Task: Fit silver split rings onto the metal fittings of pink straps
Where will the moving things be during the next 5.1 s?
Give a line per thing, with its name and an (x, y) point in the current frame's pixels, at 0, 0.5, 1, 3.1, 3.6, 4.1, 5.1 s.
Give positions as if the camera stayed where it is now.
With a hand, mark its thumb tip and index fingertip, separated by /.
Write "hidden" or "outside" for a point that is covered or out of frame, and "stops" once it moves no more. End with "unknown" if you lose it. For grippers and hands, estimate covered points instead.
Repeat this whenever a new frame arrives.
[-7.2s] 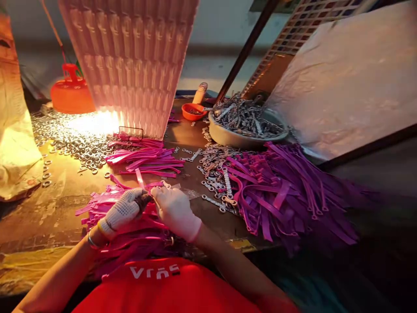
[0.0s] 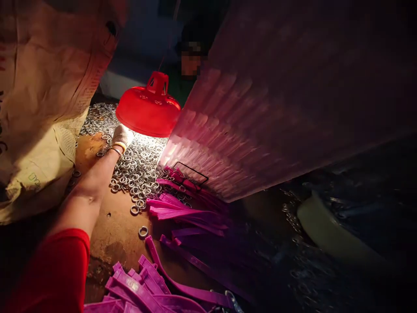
pink strap: hidden hidden hidden (221, 278) outside outside outside

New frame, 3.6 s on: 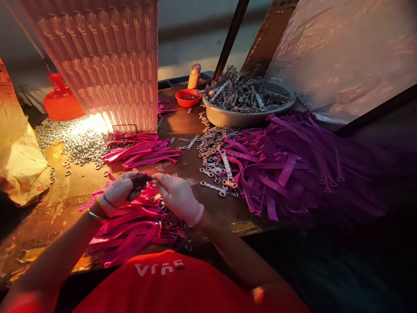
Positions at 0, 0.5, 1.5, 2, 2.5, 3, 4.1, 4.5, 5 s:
handful of silver split rings: (137, 183) (132, 198) (118, 191) (129, 196) (119, 204) (127, 206) (130, 179) (133, 189) (123, 209)
pink strap: (117, 179) (115, 186) (129, 189) hidden hidden hidden hidden hidden hidden
pink strap: hidden hidden hidden hidden hidden hidden hidden (104, 185) (107, 193)
silver metal fitting: (149, 179) (142, 192) (154, 181) hidden hidden hidden hidden hidden hidden
silver metal fitting: hidden hidden (198, 171) (135, 183) (122, 190) (133, 197) (162, 166) (140, 181) (134, 196)
left hand: (149, 176)/(146, 186) (143, 197)/(143, 206) (124, 179)/(131, 175) (129, 180)/(136, 180) (124, 192)/(128, 194) (132, 197)/(131, 206) (136, 176)/(138, 173) (142, 184)/(146, 185) (133, 202)/(135, 210)
right hand: (157, 183)/(151, 178) (145, 197)/(143, 183) (198, 175)/(196, 173) (142, 186)/(138, 178) (125, 190)/(122, 182) (136, 196)/(130, 194) (162, 164)/(164, 172) (143, 183)/(140, 184) (142, 198)/(139, 192)

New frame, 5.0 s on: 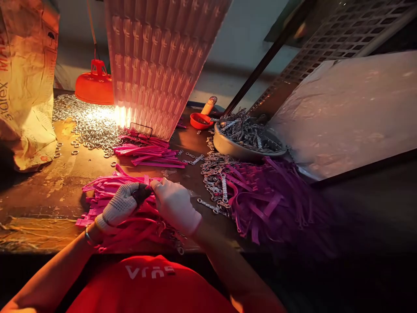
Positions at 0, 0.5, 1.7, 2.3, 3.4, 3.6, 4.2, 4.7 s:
handful of silver split rings: (141, 195) hidden (140, 189) (127, 172) (142, 183) (142, 188) (141, 189) (142, 182)
pink strap: (126, 177) (127, 179) (126, 174) (125, 189) hidden hidden hidden hidden
silver metal fitting: hidden hidden hidden hidden (185, 165) (158, 166) (150, 170) (149, 176)
left hand: (153, 190)/(150, 199) (148, 202)/(149, 207) (147, 188)/(147, 195) (135, 170)/(135, 175) (145, 172)/(153, 173) (148, 176)/(152, 182) (150, 179)/(150, 183) (149, 176)/(144, 184)
right hand: (156, 190)/(153, 185) (156, 194)/(153, 190) (145, 193)/(152, 188) (137, 185)/(138, 178) (187, 168)/(183, 168) (160, 170)/(156, 165) (151, 170)/(147, 165) (150, 178)/(150, 182)

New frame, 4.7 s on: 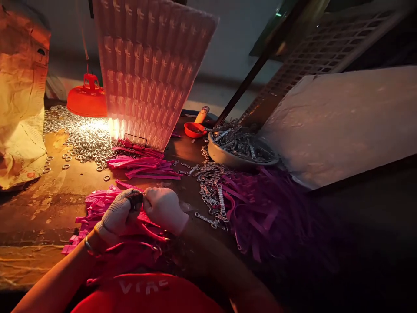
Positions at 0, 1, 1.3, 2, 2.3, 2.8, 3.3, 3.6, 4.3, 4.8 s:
handful of silver split rings: (136, 203) (157, 179) (162, 174) (147, 193) (144, 197) (143, 200) (143, 205) (119, 185) (147, 198) (146, 201)
pink strap: (153, 177) (147, 175) (142, 167) (138, 173) (139, 179) (140, 181) (134, 185) (140, 189) (135, 184) (135, 184)
silver metal fitting: (143, 195) (180, 178) (169, 180) (153, 188) (151, 191) (150, 190) (151, 198) (166, 191) (169, 186) (169, 186)
silver metal fitting: hidden hidden hidden hidden hidden hidden hidden (191, 170) (183, 166) (159, 189)
left hand: (143, 195)/(138, 203) (176, 181)/(178, 180) (169, 175)/(166, 180) (158, 192)/(152, 197) (155, 195)/(146, 204) (151, 202)/(144, 207) (149, 206)/(148, 211) (128, 190)/(130, 189) (155, 188)/(155, 191) (155, 190)/(151, 198)
right hand: (145, 197)/(145, 199) (182, 182)/(180, 181) (176, 179)/(171, 176) (158, 193)/(154, 188) (155, 195)/(153, 193) (153, 197)/(150, 190) (149, 208)/(154, 204) (156, 206)/(162, 201) (185, 171)/(183, 170) (161, 194)/(157, 186)

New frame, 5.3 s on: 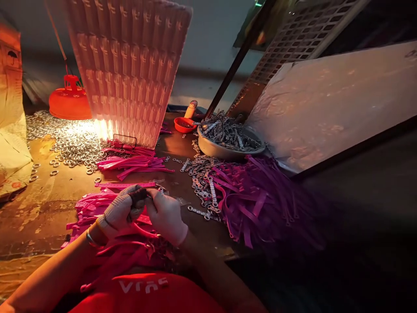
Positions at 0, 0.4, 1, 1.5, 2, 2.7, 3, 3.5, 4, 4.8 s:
handful of silver split rings: (137, 202) (141, 195) (145, 186) (138, 203) (129, 203) (112, 191) (123, 195) (127, 200) (132, 203) (124, 206)
pink strap: hidden (141, 168) (138, 170) (135, 184) (131, 195) (132, 195) (139, 190) hidden hidden hidden
silver metal fitting: (147, 194) (174, 183) (157, 181) (147, 195) (140, 197) (154, 198) hidden hidden hidden hidden
silver metal fitting: hidden hidden (178, 159) (178, 159) (178, 159) (178, 159) (173, 160) (166, 163) (140, 191) (136, 193)
left hand: (147, 192)/(142, 197) (177, 173)/(174, 171) (153, 183)/(147, 189) (144, 202)/(143, 205) (138, 203)/(138, 209) (121, 193)/(124, 194) (128, 181)/(135, 188) (136, 190)/(138, 186) (136, 205)/(139, 196) (130, 203)/(132, 206)
right hand: (149, 198)/(146, 193) (178, 186)/(174, 185) (156, 188)/(152, 186) (149, 199)/(145, 194) (142, 200)/(140, 192) (149, 207)/(154, 204) (174, 163)/(174, 161) (164, 170)/(162, 170) (138, 197)/(137, 190) (135, 198)/(132, 190)

